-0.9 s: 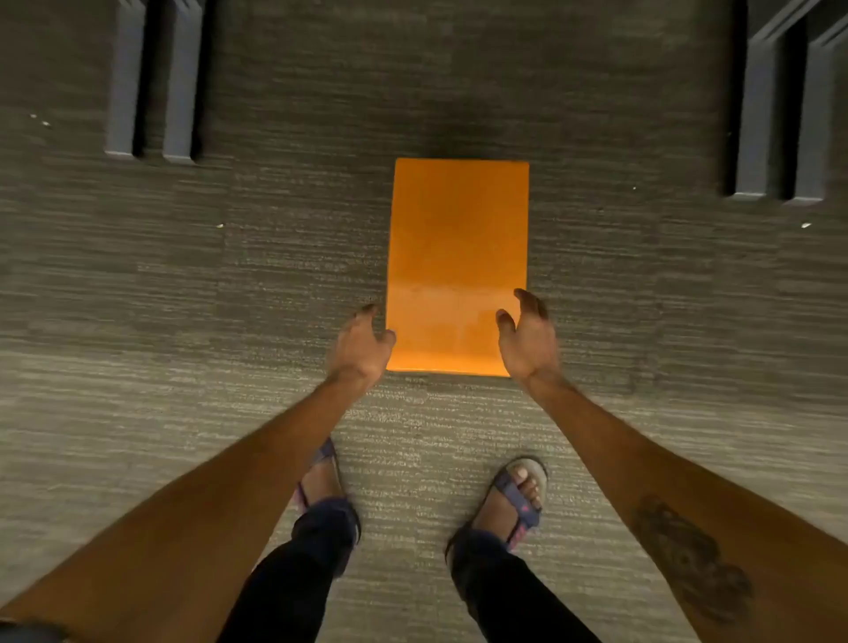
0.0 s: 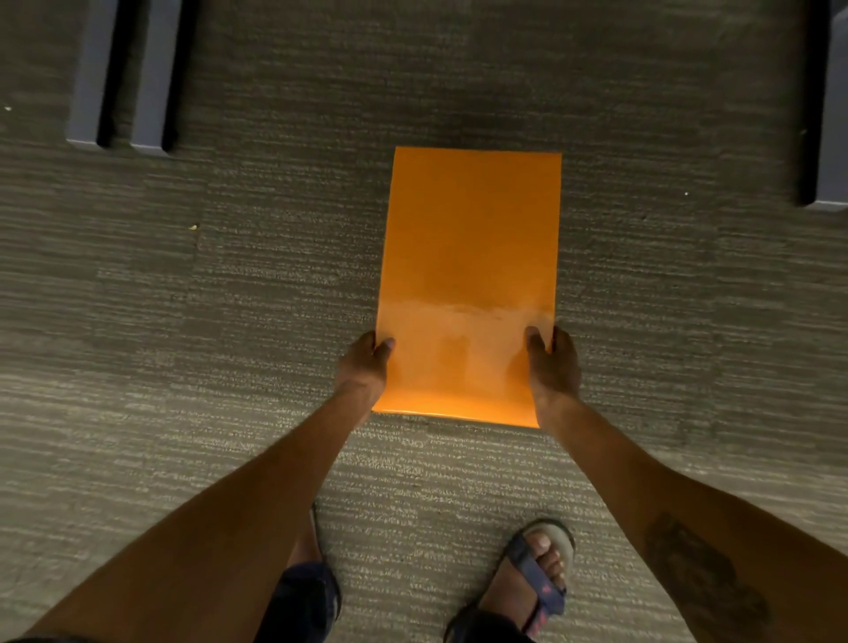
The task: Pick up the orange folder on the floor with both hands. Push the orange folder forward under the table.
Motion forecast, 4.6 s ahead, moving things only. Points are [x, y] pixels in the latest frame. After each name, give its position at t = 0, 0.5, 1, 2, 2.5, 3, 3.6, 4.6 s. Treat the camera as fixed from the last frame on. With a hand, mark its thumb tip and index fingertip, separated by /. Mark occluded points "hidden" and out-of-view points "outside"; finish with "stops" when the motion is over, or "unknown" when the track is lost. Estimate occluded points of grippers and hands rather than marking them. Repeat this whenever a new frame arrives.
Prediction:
orange box-like folder: [469, 284] [424, 212] [353, 123] [325, 89] [324, 90] [325, 86] [271, 50] outside
left hand: [389, 335]/[387, 335] [335, 268]/[346, 283] [270, 170]/[280, 190] [265, 136]/[246, 127] [254, 140]/[221, 116] [259, 133]/[258, 140] [202, 97]/[216, 110] [120, 44]/[135, 57]
right hand: [534, 325]/[538, 329] [490, 254]/[494, 257] [421, 158]/[425, 174] [386, 136]/[420, 117] [374, 146]/[411, 126] [392, 135]/[415, 140] [337, 111]/[351, 118] [246, 51]/[263, 56]

